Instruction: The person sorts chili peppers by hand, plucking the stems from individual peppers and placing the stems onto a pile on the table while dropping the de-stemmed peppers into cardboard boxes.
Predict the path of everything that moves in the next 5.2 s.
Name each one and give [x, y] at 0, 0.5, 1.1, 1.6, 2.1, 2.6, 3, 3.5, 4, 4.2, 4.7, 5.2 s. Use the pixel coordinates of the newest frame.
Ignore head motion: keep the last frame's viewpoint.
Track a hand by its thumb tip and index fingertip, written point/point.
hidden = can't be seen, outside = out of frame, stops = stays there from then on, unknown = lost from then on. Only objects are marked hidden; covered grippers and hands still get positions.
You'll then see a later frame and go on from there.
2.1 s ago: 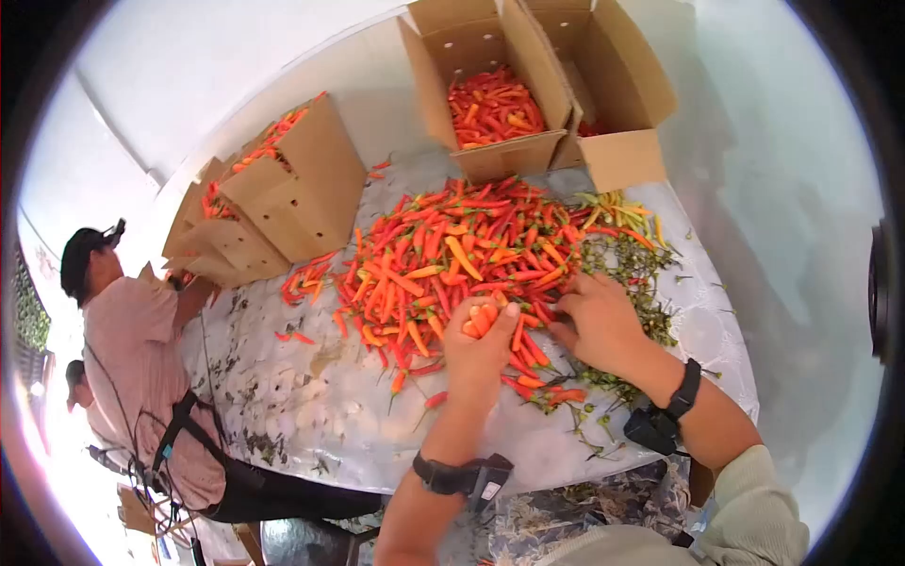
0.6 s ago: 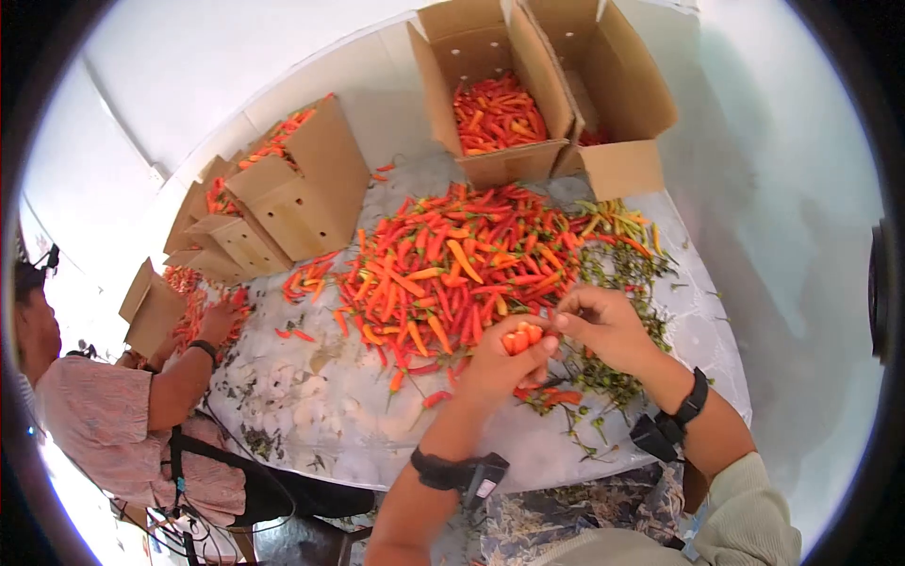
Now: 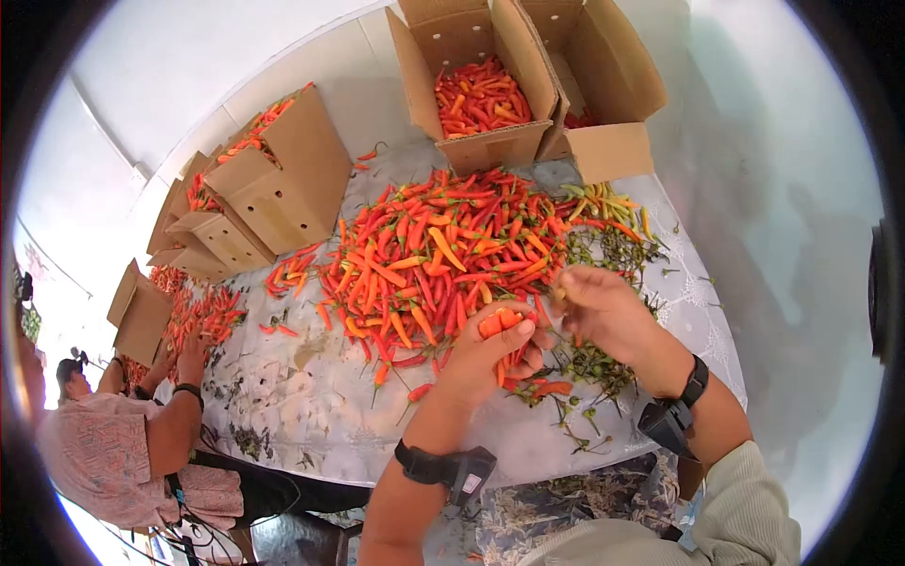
bunch of red and orange chili peppers: [501, 325] [474, 312] [464, 307] [488, 325] [491, 320] [498, 325] [500, 326] [464, 310] [479, 314] [488, 311] [498, 318] [501, 319]
red chili pepper: hidden hidden [514, 268] [534, 272] [515, 324] [523, 326] [527, 333] hidden hidden hidden hidden hidden
orange-red chili pepper: hidden hidden hidden hidden hidden hidden hidden [545, 308] [542, 296] [527, 323] [521, 323] [529, 331]
left hand: [524, 322]/[528, 313] [492, 297]/[498, 298] [487, 303]/[483, 301] [482, 294]/[503, 299] [525, 323]/[523, 312] [534, 332]/[531, 315] [536, 335]/[531, 318] [485, 301]/[488, 292] [476, 292]/[492, 288] [511, 313]/[511, 302] [530, 324]/[518, 310] [531, 329]/[521, 309]
right hand: [565, 275]/[558, 285] [536, 349]/[534, 326] [560, 289]/[550, 267] [557, 286]/[558, 270] [544, 322]/[542, 306] [541, 318]/[544, 315] [543, 307]/[543, 322] [559, 346]/[568, 331] [559, 296]/[558, 277] [544, 311]/[540, 298] [539, 317]/[547, 317] [544, 312]/[546, 319]

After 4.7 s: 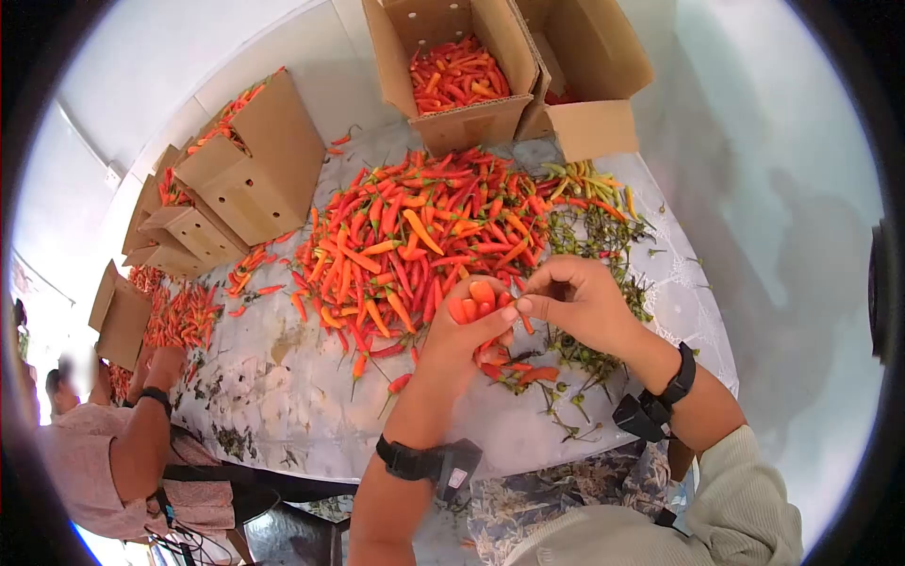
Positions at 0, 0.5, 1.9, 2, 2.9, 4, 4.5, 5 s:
bunch of red and orange chili peppers: [478, 303] [481, 304] [460, 301] [461, 295] [481, 305] [477, 303] [477, 303] [464, 297]
orange-red chili pepper: [503, 307] [511, 315] [475, 306] hidden hidden hidden hidden hidden
orange-red chili pepper: hidden hidden [519, 303] [509, 317] [500, 336] [492, 333] [499, 317] [485, 301]
left hand: [513, 309]/[499, 294] [514, 314]/[502, 292] [475, 281]/[477, 275] [489, 299]/[482, 283] [521, 325]/[505, 290] [510, 318]/[498, 293] [517, 321]/[502, 293] [497, 308]/[478, 277]
right hand: [522, 300]/[530, 301] [528, 296]/[530, 302] [543, 280]/[533, 269] [524, 298]/[512, 287] [521, 294]/[524, 314] [520, 308]/[523, 306] [522, 296]/[528, 308] [560, 247]/[567, 233]

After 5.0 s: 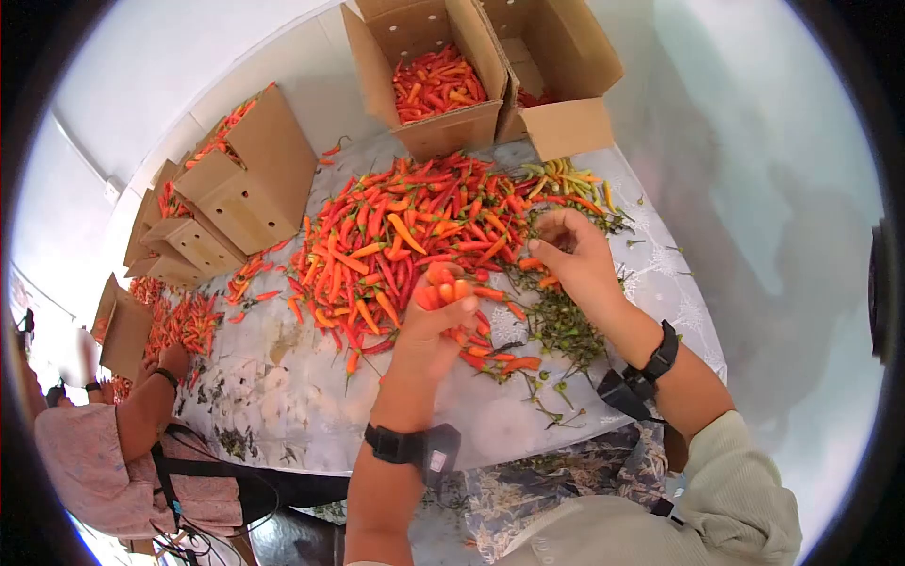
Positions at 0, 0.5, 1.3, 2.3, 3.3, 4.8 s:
bunch of red and orange chili peppers: [443, 290] [429, 291] [449, 292] [455, 293] [455, 297] [424, 283]
orange-red chili pepper: [489, 293] [490, 278] [488, 330] [464, 302] hidden hidden
left hand: [473, 298]/[456, 272] [430, 282]/[438, 260] [487, 299]/[469, 280] [493, 302]/[473, 278] [489, 306]/[474, 284] [452, 278]/[440, 264]
right hand: [532, 240]/[539, 227] [517, 286]/[517, 272] [501, 287]/[507, 271] [496, 286]/[506, 278] [498, 285]/[504, 296] [504, 284]/[510, 272]

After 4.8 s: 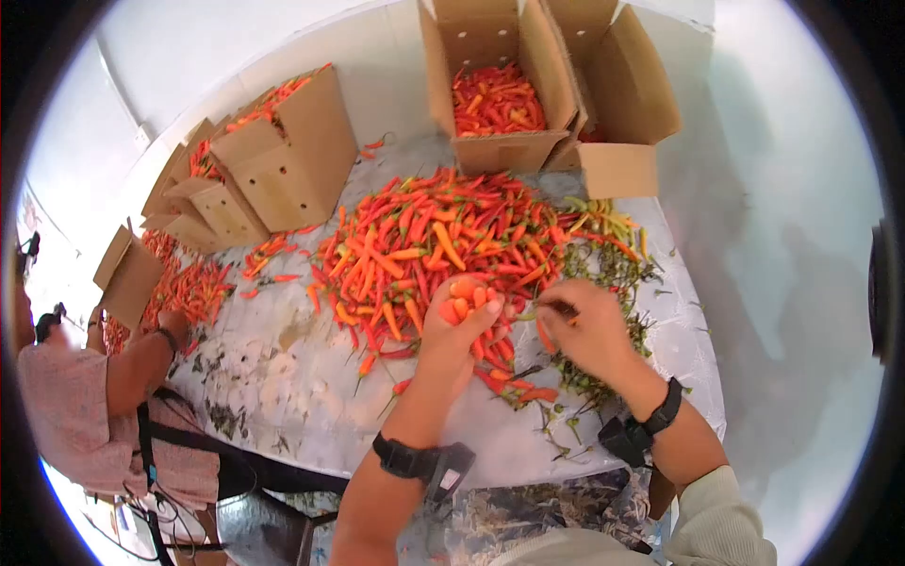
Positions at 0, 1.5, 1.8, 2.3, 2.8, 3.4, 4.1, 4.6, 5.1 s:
bunch of red and orange chili peppers: [465, 300] [472, 306] [463, 303] [465, 303] [476, 307] [475, 306] [502, 325] [496, 322] [495, 317]
orange chili pepper: hidden hidden hidden hidden [564, 302] [528, 328] [528, 346] [523, 347] [517, 336]
left hand: [495, 300]/[483, 283] [489, 309]/[481, 287] [492, 308]/[476, 287] [496, 311]/[481, 288] [505, 309]/[494, 295] [507, 310]/[493, 294] [528, 338]/[520, 314] [527, 336]/[516, 312] [525, 333]/[514, 306]
right hand: [541, 314]/[549, 303] [541, 361]/[542, 348] [543, 398]/[547, 377] [583, 310]/[584, 293] [575, 306]/[571, 293] [543, 317]/[541, 299] [547, 324]/[541, 320] [543, 330]/[550, 326] [604, 269]/[610, 258]

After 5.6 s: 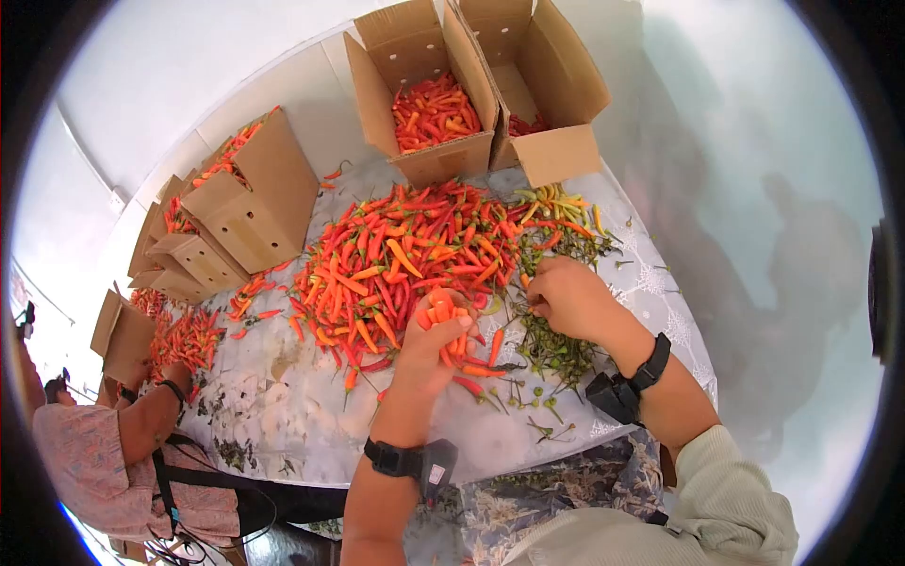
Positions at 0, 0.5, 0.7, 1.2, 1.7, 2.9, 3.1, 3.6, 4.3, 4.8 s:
yellow-orange chili pepper: [526, 282] [486, 316] [476, 327] [473, 335] [469, 327] [487, 324] [481, 320] [464, 317] hidden hidden
left hand: [466, 319]/[456, 300] [472, 315]/[463, 302] [479, 322]/[470, 307] [483, 327]/[471, 309] [476, 325]/[465, 310] [486, 332]/[469, 309] [481, 327]/[466, 303] [476, 329]/[460, 302] [472, 317]/[459, 302] [483, 324]/[475, 308]
right hand: [541, 306]/[538, 297] [499, 309]/[492, 297] [495, 316]/[493, 308] [494, 322]/[501, 315] [491, 322]/[494, 317] [494, 303]/[490, 313] [508, 278]/[497, 287] [530, 282]/[538, 277] [495, 305]/[489, 292] [493, 305]/[498, 310]

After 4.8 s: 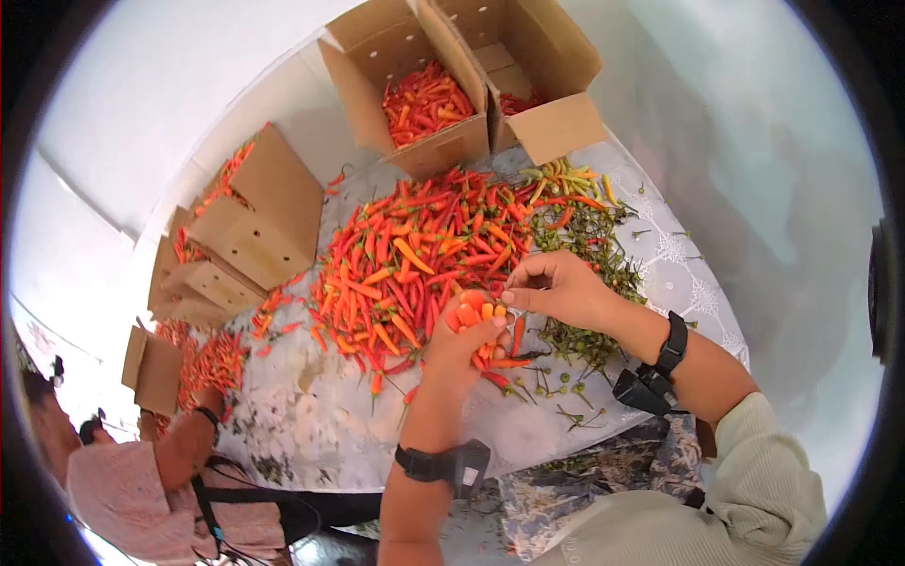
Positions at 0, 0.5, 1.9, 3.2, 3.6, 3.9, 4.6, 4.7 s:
right hand: [506, 296]/[513, 299] [508, 299]/[513, 310] [511, 312]/[521, 308] [502, 298]/[513, 301] [506, 292]/[508, 308] [505, 297]/[505, 305] [521, 322]/[529, 309] [522, 321]/[529, 309]

